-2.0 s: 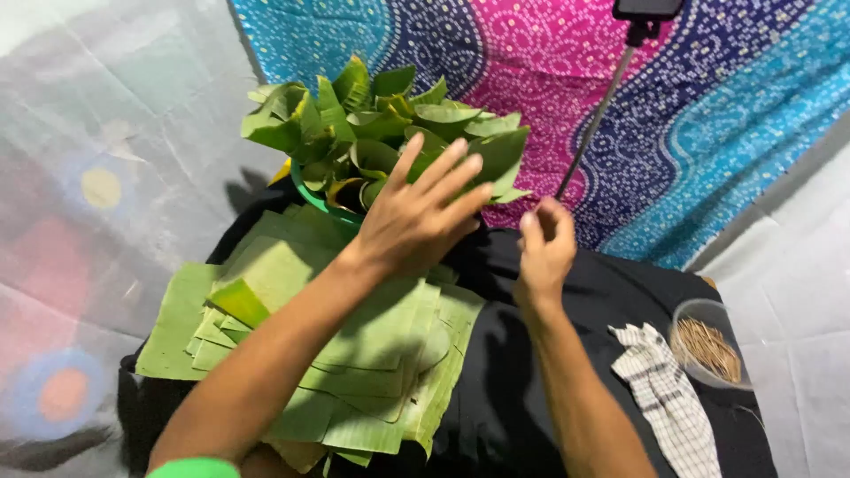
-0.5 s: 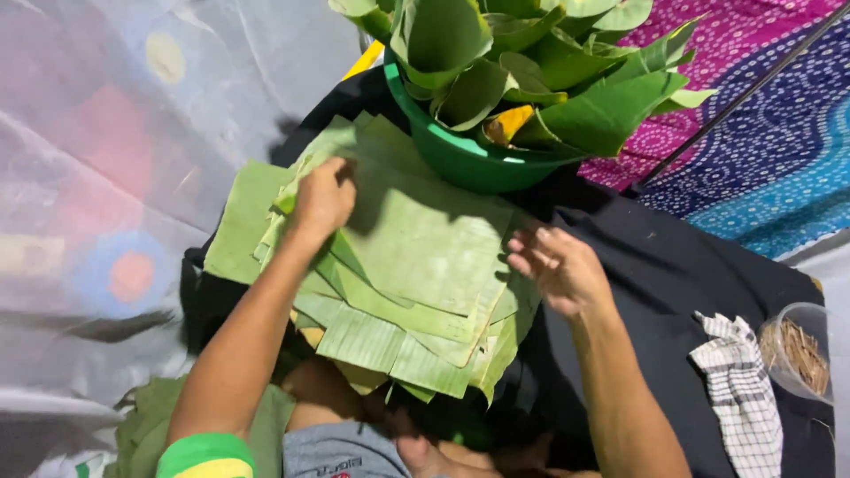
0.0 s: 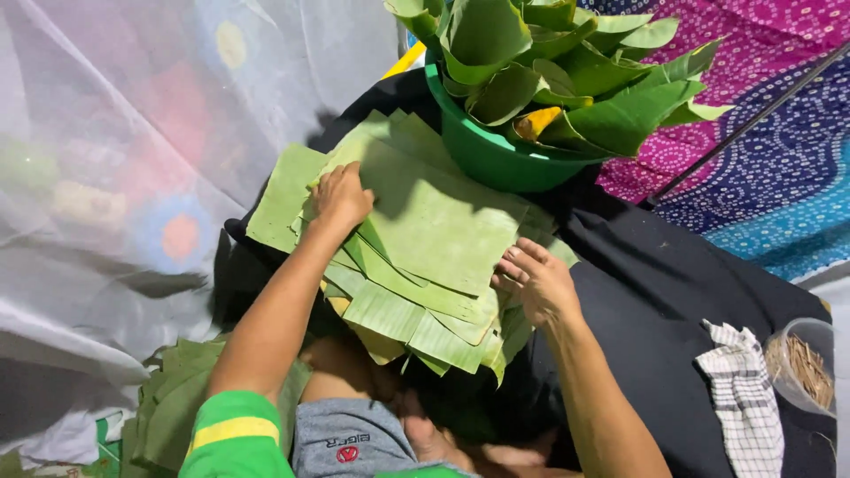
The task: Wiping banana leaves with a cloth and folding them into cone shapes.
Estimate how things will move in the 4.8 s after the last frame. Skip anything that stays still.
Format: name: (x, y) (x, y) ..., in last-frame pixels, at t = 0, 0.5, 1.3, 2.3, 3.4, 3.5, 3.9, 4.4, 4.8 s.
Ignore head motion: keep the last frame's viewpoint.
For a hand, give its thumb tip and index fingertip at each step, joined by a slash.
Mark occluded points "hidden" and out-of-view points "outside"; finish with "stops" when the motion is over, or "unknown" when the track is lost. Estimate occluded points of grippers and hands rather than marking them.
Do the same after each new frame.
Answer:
banana leaf sheet: (428, 223) (440, 224) (595, 341) (660, 367) (628, 358) (625, 358) (639, 360) (652, 375) (616, 360)
white checkered cloth: (744, 396) (744, 396) (744, 396) (744, 396) (758, 394) (758, 390) outside (596, 347) (674, 362)
left hand: (366, 191)/(358, 172) (381, 243)/(384, 213) (508, 365)/(531, 341) (555, 349)/(562, 363) (536, 366)/(534, 318) (532, 369)/(530, 320) (541, 383)/(538, 335) (547, 395)/(542, 344) (547, 394)/(540, 338)
right hand: (510, 249)/(522, 242) (505, 254)/(514, 243) (697, 395)/(704, 387) (758, 441)/(775, 435) (743, 445)/(768, 424) (759, 440)/(769, 428) outside (563, 350)/(580, 323) (630, 361)/(645, 337)

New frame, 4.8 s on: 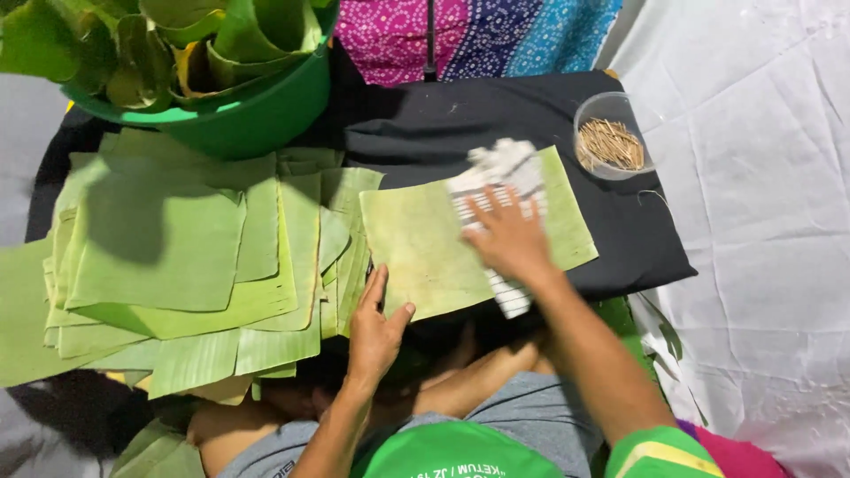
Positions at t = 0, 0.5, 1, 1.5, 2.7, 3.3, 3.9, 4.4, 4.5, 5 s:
banana leaf sheet: (454, 242) (482, 230) (446, 240) (444, 244) (491, 237) (510, 224) (466, 245) (501, 230) (457, 244) (488, 229)
white checkered cloth: (502, 212) (421, 239) (496, 218) (475, 203) outside (463, 257) (515, 197) (445, 208) (491, 194) (427, 215)
left hand: (413, 307)/(384, 264) (412, 312)/(383, 264) (414, 308)/(381, 261) (412, 310)/(377, 262) (407, 171)/(427, 161) (383, 208)/(370, 183) (382, 221)/(374, 192) (391, 215)/(375, 201) (385, 216)/(381, 202) (385, 204)/(388, 217)
right hand: (465, 234)/(472, 205) (391, 272)/(385, 244) (454, 247)/(457, 218) (448, 233)/(443, 204) (811, 242)/(838, 207) (444, 226)/(437, 203) (481, 206)/(495, 180) (413, 236)/(415, 205) (460, 221)/(465, 189) (387, 252)/(391, 217)

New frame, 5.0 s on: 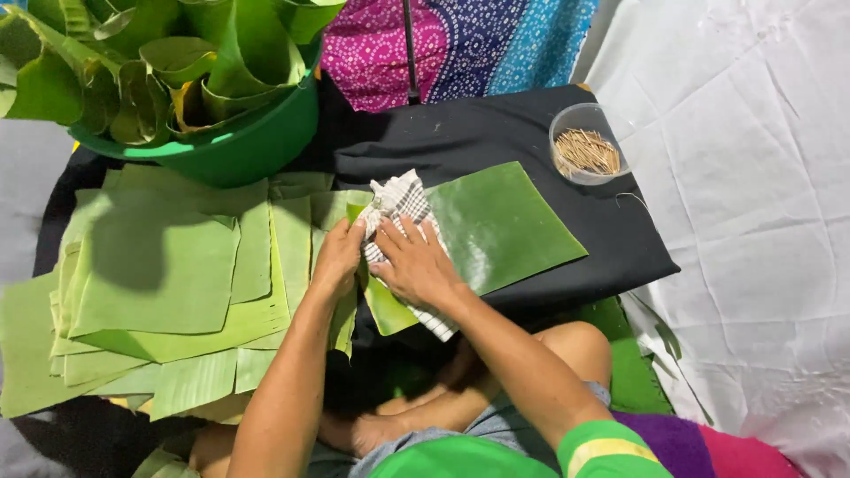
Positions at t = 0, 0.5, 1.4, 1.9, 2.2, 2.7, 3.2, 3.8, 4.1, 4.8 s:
banana leaf sheet: (471, 239) (454, 246) (404, 224) (417, 238) (424, 284) (434, 309) (488, 253) (450, 254) (447, 253) (478, 260)
white checkered cloth: (405, 228) (534, 218) (564, 243) stops
left hand: (369, 220)/(373, 232) (361, 225)/(370, 225) (294, 197)/(320, 182) (310, 314)/(259, 273) (425, 405)/(387, 341) (316, 406)/(358, 354) (408, 246)/(414, 211) (460, 233)/(463, 223) (449, 215)/(487, 189) (447, 202)/(460, 193)
right hand: (373, 267)/(377, 231) (509, 228)/(504, 205) (516, 177)/(516, 163) (516, 341)/(506, 325) (435, 398)/(428, 387) (520, 264)/(561, 189) (557, 251)/(561, 238) (505, 293)/(502, 264) (498, 284)/(491, 266) (577, 222)/(555, 215)

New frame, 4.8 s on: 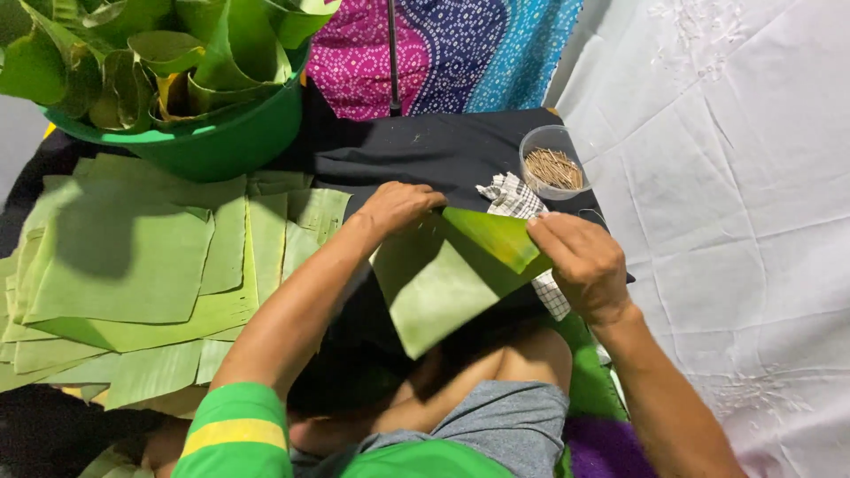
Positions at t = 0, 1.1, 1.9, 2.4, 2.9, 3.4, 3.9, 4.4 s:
banana leaf sheet: (454, 266) (456, 245) (455, 257) (451, 262) (437, 270) (421, 270) (423, 278) (417, 283)
left hand: (427, 210)/(439, 202) (410, 197)/(417, 178) (425, 204)/(437, 193) (420, 223)/(432, 187) (425, 219)/(429, 214) (408, 229)/(429, 219) (397, 227)/(420, 229) (400, 233)/(408, 234)
right hand: (547, 229)/(526, 222) (571, 200)/(557, 174) (557, 246)/(560, 220) (528, 248)/(534, 222) (530, 255)/(511, 251) (499, 287)/(493, 285) (472, 358)/(464, 329) (493, 318)/(462, 298)

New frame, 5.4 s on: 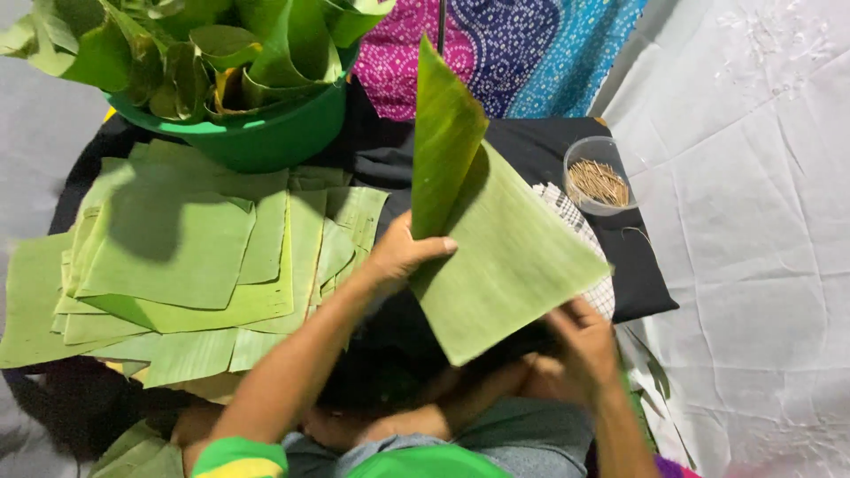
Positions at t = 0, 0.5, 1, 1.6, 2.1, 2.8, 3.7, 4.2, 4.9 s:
banana leaf sheet: (481, 226) (448, 217) (454, 247) (444, 276) (438, 270) (426, 280) (430, 278) (428, 278) (446, 250)
left hand: (454, 248)/(450, 217) (461, 268)/(420, 230) (434, 262)/(428, 228) (435, 270)/(430, 203) (419, 293)/(424, 216) (432, 295)/(424, 215) (428, 306)/(426, 210) (442, 300)/(430, 223) (446, 261)/(417, 197)
right hand: (535, 363)/(541, 305) (442, 298)/(476, 245) (455, 294)/(475, 249) (445, 334)/(451, 274) (457, 329)/(464, 271) (437, 327)/(451, 254) (451, 327)/(452, 249) (454, 321)/(451, 249) (503, 264)/(506, 240)

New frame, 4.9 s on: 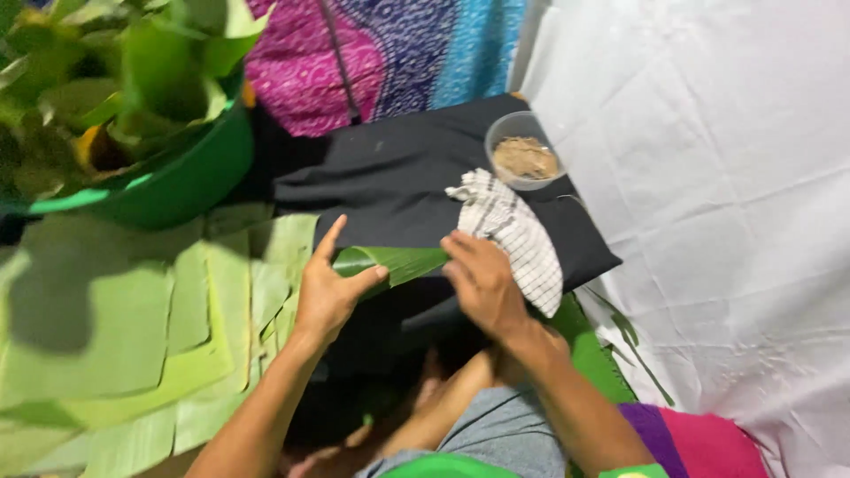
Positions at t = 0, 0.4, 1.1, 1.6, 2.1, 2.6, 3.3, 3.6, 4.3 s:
banana leaf sheet: (385, 264) (406, 260) (402, 268) (401, 254) (384, 266) (379, 279) (403, 285) stops
small wooden pin: hidden hidden hidden hidden (404, 283) (400, 294) (409, 306) hidden hidden
left hand: (387, 275)/(344, 217) (411, 271)/(365, 218) (405, 277)/(372, 236) (406, 264)/(369, 229) (389, 282)/(347, 249) (391, 299)/(352, 269) (388, 295)/(363, 276) (391, 295)/(369, 279) (396, 299)/(372, 285)
right hand: (446, 264)/(443, 240) (512, 173)/(509, 170) (510, 167)/(512, 166) (514, 163)/(511, 144) (412, 290)/(406, 283) (409, 303)/(405, 298) (414, 307)/(410, 304) (418, 311)/(417, 303) (413, 308)/(428, 307)

